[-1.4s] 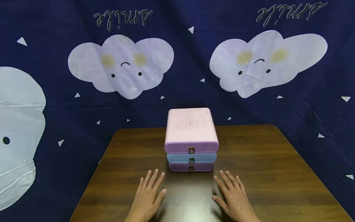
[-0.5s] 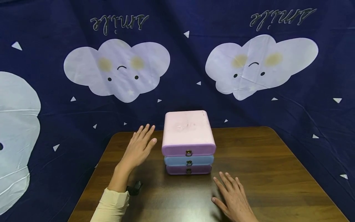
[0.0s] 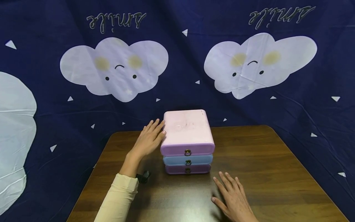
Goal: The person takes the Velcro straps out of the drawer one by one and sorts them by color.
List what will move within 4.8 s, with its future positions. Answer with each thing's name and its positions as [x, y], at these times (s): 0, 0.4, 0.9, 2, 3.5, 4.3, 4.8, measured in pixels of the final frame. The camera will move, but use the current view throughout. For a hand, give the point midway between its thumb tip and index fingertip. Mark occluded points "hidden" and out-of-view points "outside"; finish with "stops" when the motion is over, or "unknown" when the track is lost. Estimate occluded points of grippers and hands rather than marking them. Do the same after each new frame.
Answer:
purple plastic drawer: [187, 150] [187, 150] [187, 150] [187, 150] [187, 152] [188, 160] [188, 163]
right hand: [212, 188] [213, 189] [207, 182] [188, 159] [186, 163] [187, 174] [188, 181]

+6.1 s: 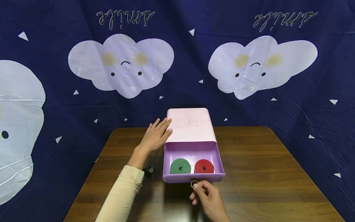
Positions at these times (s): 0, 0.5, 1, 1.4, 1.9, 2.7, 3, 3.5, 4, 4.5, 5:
right hand: [194, 189] [198, 189] [212, 179] [219, 163] [210, 158] [204, 161] [203, 165] [204, 169] [205, 171] [203, 171] [204, 165]

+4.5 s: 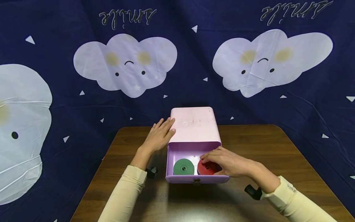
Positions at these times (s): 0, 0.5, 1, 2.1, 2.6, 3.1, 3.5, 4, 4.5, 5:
red Velcro strap roll: [207, 167] [209, 165] [219, 152] [245, 158] [238, 164] [237, 163] stops
right hand: [206, 172] [207, 166] [216, 154] [243, 158] [237, 164] [236, 162] [235, 161] [236, 152] [229, 144] [211, 150]

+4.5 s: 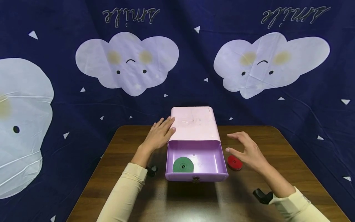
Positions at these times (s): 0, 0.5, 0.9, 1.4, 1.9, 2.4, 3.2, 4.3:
green Velcro strap roll: [183, 166] [183, 166] [183, 166] [183, 166] [183, 166] [182, 166] [182, 165] [197, 149]
right hand: [229, 144] [212, 148] [195, 154] [184, 159] [180, 164] [180, 167] [181, 166] [198, 149]

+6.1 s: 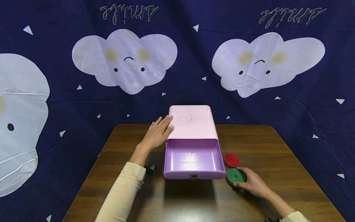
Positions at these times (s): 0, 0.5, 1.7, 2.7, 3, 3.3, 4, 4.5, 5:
purple plastic drawer: [194, 160] [194, 160] [194, 160] [194, 160] [194, 160] [194, 159] [192, 150] [192, 145] [192, 143]
right hand: [236, 176] [237, 176] [231, 165] [193, 187] [193, 183] [192, 180] [190, 160] [190, 152] [191, 150]

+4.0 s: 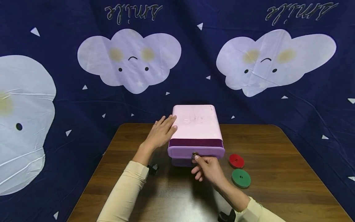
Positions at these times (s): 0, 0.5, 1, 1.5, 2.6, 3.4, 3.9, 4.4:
purple plastic drawer: [196, 150] [196, 145] stops
right hand: [194, 160] [194, 152] [194, 150] [203, 155] [194, 160] [192, 163] stops

